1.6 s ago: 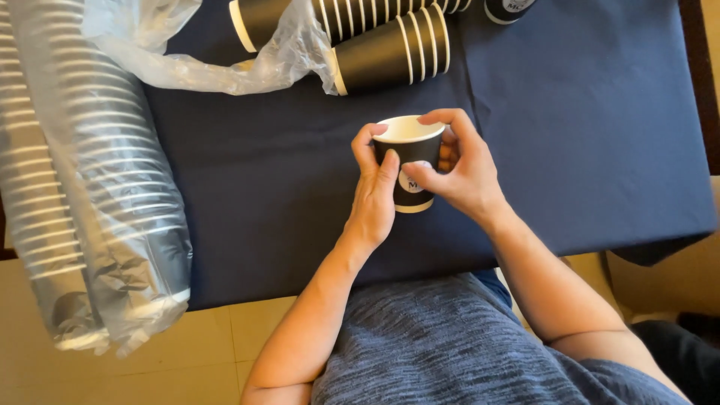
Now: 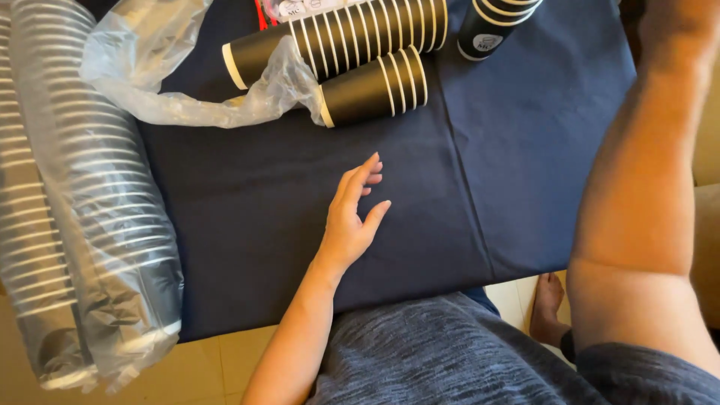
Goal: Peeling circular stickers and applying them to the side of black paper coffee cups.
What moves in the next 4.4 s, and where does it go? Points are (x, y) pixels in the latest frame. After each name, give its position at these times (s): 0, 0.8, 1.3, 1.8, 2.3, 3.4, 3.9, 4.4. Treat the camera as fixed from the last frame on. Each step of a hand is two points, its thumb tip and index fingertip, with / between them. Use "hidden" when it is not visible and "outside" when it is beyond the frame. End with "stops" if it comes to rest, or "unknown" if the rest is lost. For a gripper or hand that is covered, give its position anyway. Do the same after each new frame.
short stack of four black paper cups: (372, 89) (372, 89) (372, 89) (372, 89) (372, 89) (369, 107) (367, 158) (373, 150)
left hand: (389, 205)/(376, 159) (390, 207)/(381, 163) (385, 210)/(376, 165) (378, 206)/(366, 164) (379, 208)/(367, 164) (366, 142)/(361, 81) (366, 196)/(346, 139) (373, 198)/(347, 144)

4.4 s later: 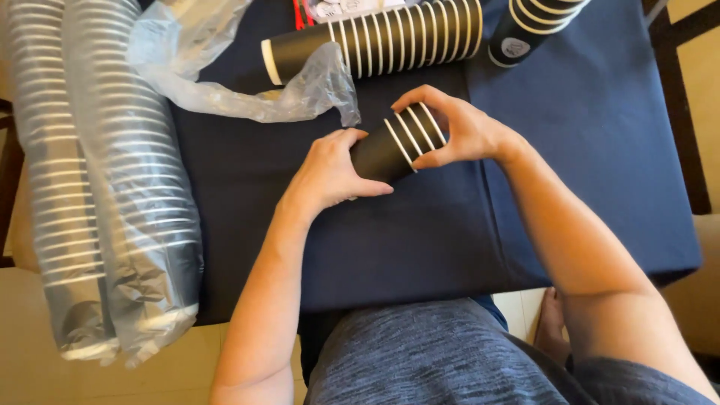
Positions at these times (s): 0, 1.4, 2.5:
short stack of four black paper cups: (394, 146) (399, 144) (409, 139)
left hand: (389, 193)/(367, 140) (391, 190)/(373, 136) (414, 186)/(387, 139)
right hand: (417, 169)/(399, 105) (418, 164)/(397, 97) (417, 142)/(410, 87)

